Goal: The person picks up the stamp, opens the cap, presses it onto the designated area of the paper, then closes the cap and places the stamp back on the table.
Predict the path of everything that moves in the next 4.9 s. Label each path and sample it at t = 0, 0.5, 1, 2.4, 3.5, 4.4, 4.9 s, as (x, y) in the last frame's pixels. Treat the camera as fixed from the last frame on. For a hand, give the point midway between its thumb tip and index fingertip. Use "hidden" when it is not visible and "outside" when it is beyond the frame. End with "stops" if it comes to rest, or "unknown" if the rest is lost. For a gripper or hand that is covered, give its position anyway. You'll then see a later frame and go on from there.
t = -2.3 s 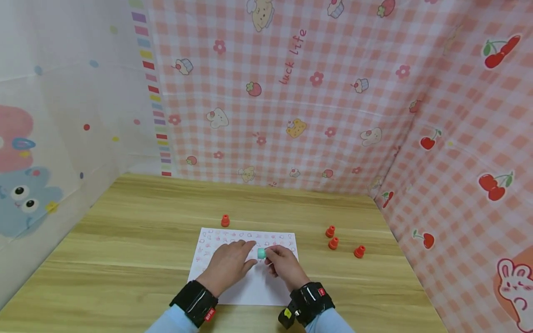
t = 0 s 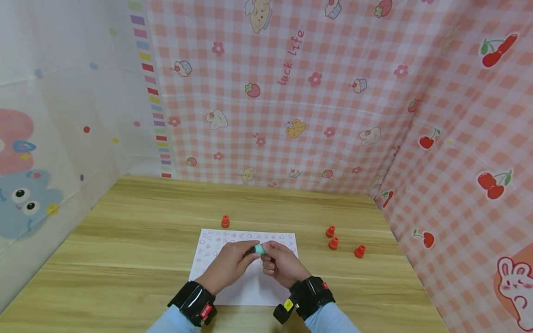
mint green stamp: (261, 249) (266, 246) (285, 244) (287, 263) stops
right hand: (261, 243) (267, 239) (285, 238) (284, 263) stops

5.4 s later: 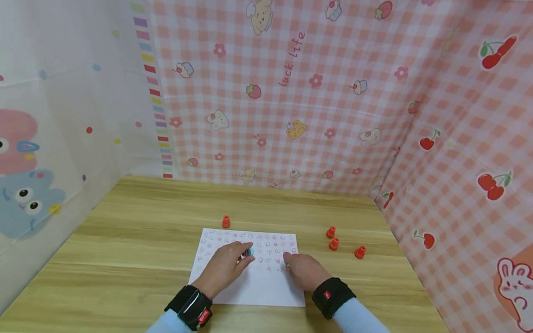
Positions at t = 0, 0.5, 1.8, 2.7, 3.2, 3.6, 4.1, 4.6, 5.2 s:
mint green stamp: (287, 265) (290, 251) (268, 252) (266, 255) (266, 253) (280, 249) (299, 248) hidden hidden
mint green stamp cap: (251, 252) (250, 249) (260, 252) (262, 255) (262, 254) (275, 250) (296, 251) hidden hidden
left hand: (253, 248) (252, 244) (261, 250) (265, 253) (261, 248) (254, 250) (237, 267) stops
right hand: (284, 264) (285, 251) (268, 245) (265, 248) (266, 246) (278, 243) (296, 244) (312, 243) (317, 247)

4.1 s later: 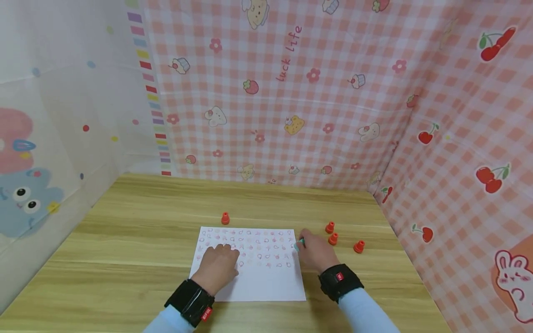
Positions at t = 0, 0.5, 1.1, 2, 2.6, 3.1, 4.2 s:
mint green stamp: (298, 244) hidden hidden hidden hidden (321, 246) (321, 246)
mint green stamp cap: (295, 247) hidden hidden hidden hidden (320, 251) (320, 251)
left hand: (236, 263) (234, 264) (234, 265) (234, 265) (233, 264) (232, 265) (226, 267)
right hand: (295, 240) (311, 239) (316, 242) (314, 237) (283, 225) (256, 220) (226, 212)

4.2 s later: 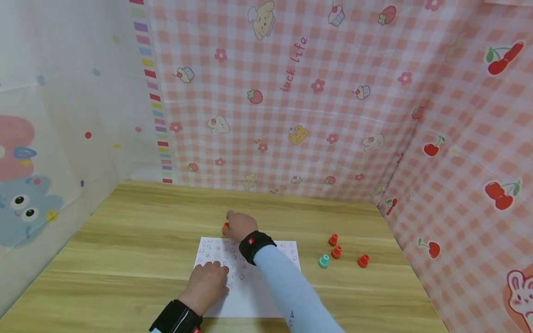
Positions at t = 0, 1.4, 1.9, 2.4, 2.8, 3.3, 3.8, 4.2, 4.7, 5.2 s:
red stamp: (226, 228) hidden hidden (286, 241) (290, 247) (289, 253) (284, 264) (275, 268) (269, 268) (268, 267)
red stamp cap: (225, 232) hidden hidden hidden (288, 250) (285, 257) (281, 265) (271, 269) (265, 268) (264, 267)
left hand: (226, 279) (232, 278) (234, 276) (236, 276) (239, 276) (243, 274) (250, 271) (259, 264) (262, 263) (265, 261)
right hand: (227, 221) (261, 223) (276, 230) (286, 236) (288, 241) (285, 249) (281, 258) (274, 261) (267, 261) (266, 259)

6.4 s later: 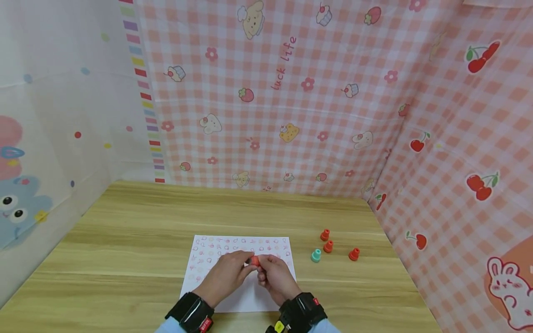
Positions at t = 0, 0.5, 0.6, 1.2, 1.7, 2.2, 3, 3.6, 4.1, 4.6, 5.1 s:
red stamp: (257, 261) (258, 260) (258, 260) (258, 261) (262, 254) (286, 248) (291, 265) (291, 270) stops
right hand: (256, 254) (256, 253) (256, 252) (258, 253) (265, 247) (285, 242) (288, 262) (288, 265) stops

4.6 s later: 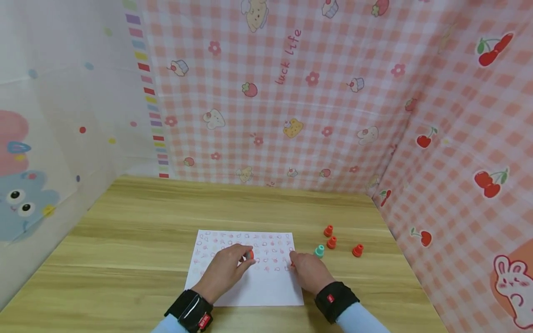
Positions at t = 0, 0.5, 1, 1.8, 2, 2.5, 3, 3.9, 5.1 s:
red stamp: (292, 265) (292, 265) (292, 265) (296, 254) (297, 247) (275, 251) (264, 254) (262, 254) (308, 239)
red stamp cap: (251, 254) (251, 255) (253, 255) (251, 253) (252, 251) (253, 253) (258, 254) (258, 254) (303, 242)
left hand: (255, 253) (255, 253) (257, 254) (255, 251) (255, 248) (256, 250) (260, 251) (262, 250) (243, 253)
right hand: (288, 262) (287, 261) (289, 262) (290, 253) (291, 245) (273, 246) (264, 248) (261, 247) (304, 235)

